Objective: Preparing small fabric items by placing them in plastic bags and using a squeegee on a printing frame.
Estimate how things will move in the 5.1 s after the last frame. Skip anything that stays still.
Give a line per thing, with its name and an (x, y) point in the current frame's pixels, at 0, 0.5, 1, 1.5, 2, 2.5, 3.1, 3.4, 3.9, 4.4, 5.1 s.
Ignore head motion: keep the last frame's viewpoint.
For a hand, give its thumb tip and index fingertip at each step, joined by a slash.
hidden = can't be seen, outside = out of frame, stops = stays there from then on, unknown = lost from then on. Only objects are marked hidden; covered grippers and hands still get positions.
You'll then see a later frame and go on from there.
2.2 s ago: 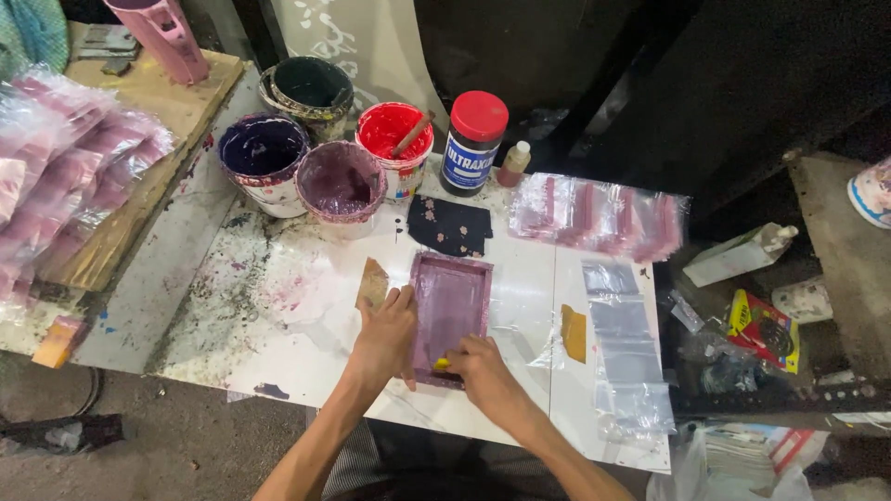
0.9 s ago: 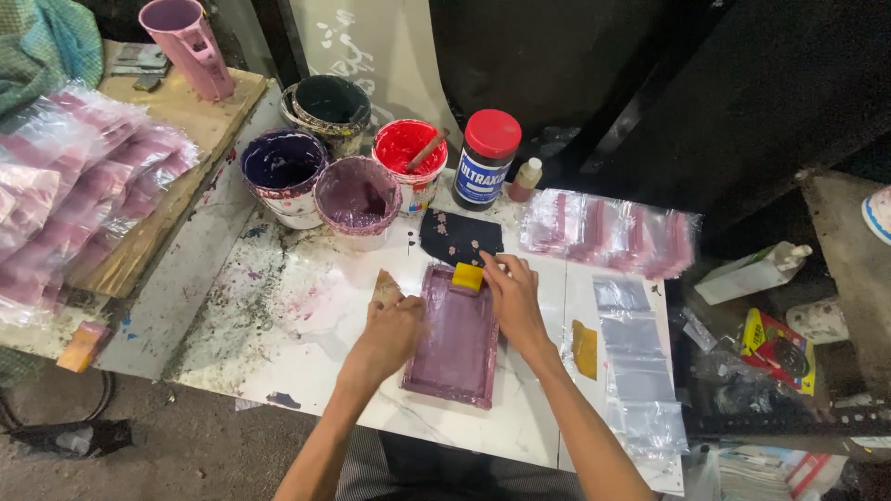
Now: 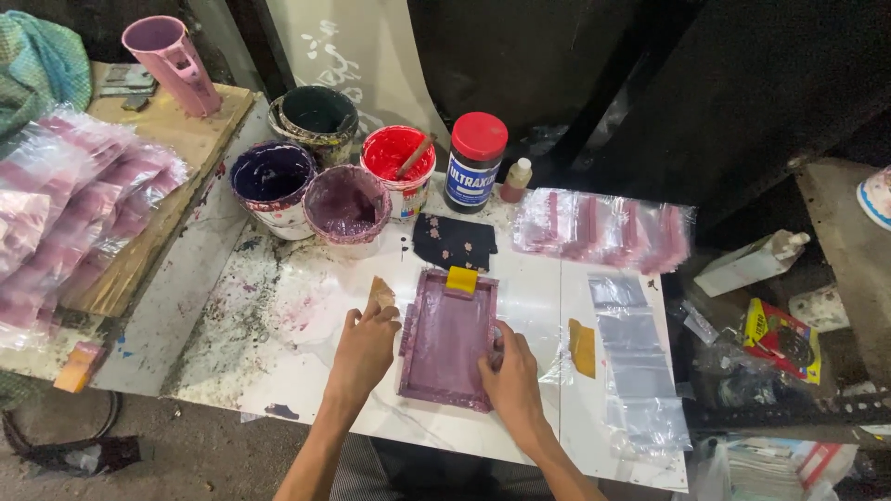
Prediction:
pink screen printing frame: (450, 340) (450, 337) (450, 338) (451, 337) (450, 337) (452, 339) (504, 345) (501, 346) stops
right hand: (479, 355)/(494, 321) (476, 354)/(493, 321) (477, 352)/(492, 320) (478, 353)/(493, 321) (479, 352)/(492, 319) (482, 350)/(495, 318) (538, 359)/(546, 327) stops

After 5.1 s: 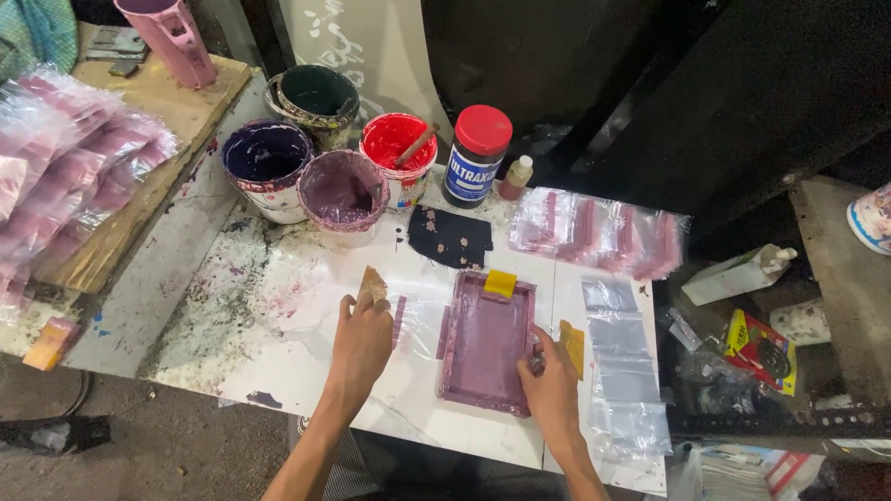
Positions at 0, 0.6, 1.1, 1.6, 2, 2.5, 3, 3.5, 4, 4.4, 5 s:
small yellow squeegee: (500, 285) (500, 285) (500, 285) (500, 285) (501, 282) (493, 300) (493, 336) (492, 304) (498, 332) (483, 288) (480, 377)
left hand: (373, 325)/(383, 335) (382, 321)/(394, 319) (449, 348)/(459, 330) (459, 409)/(456, 335) (454, 402)/(456, 334) (455, 407)/(453, 339) (453, 407)/(453, 343) (456, 407)/(454, 343) (454, 409)/(454, 344) (456, 407)/(454, 343) (456, 408)/(452, 350)
right hand: (524, 359)/(533, 326) (523, 359)/(531, 326) (525, 358)/(532, 326) (521, 291)/(520, 264) (508, 278)/(502, 267) (501, 304)/(494, 298) (513, 347)/(494, 340) (509, 315)/(496, 302) (526, 348)/(492, 331) (501, 296)/(483, 287) (500, 384)/(481, 380)

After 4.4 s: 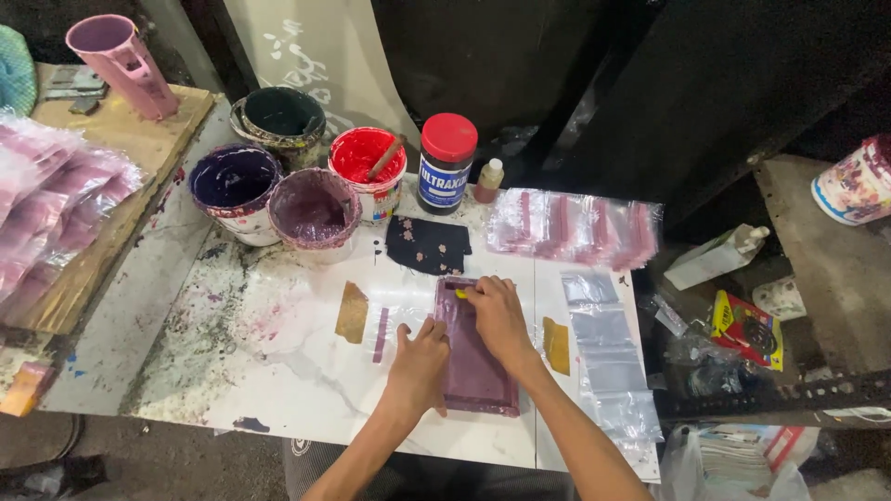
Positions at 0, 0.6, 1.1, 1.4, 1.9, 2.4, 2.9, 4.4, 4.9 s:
small yellow squeegee: (464, 294) (467, 383) (473, 330) (474, 298) (470, 332) (471, 366) (472, 301) (478, 293) (482, 288)
right hand: (482, 300)/(464, 292) (487, 388)/(468, 386) (497, 348)/(477, 336) (493, 303)/(476, 297) (497, 340)/(479, 348) (492, 372)/(469, 372) (478, 303)/(475, 309) (484, 297)/(474, 289) (503, 288)/(487, 269)

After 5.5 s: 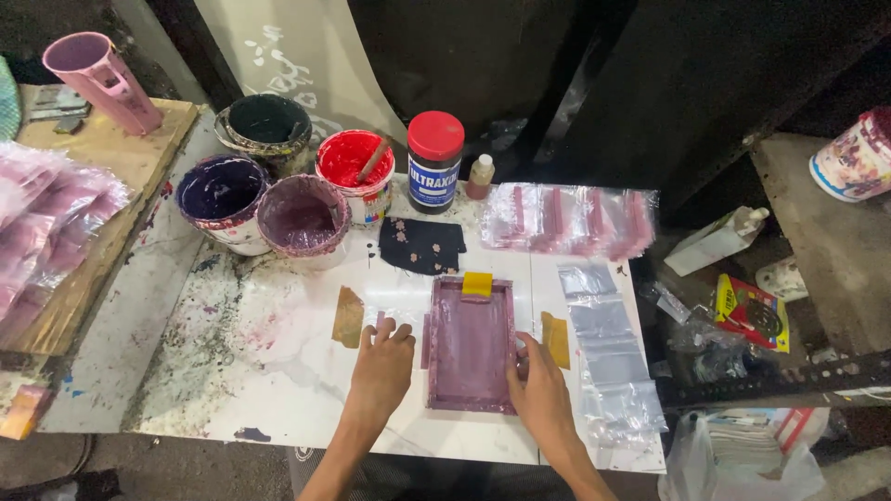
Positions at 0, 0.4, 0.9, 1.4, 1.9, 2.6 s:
pink screen printing frame: (471, 344) (471, 344) (471, 344) (471, 344) (471, 343) (517, 345)
right hand: (508, 364)/(515, 334) (506, 372)/(515, 335) (505, 373)/(513, 335) (507, 373)/(513, 335) (507, 372)/(513, 334) (554, 373)/(561, 334)

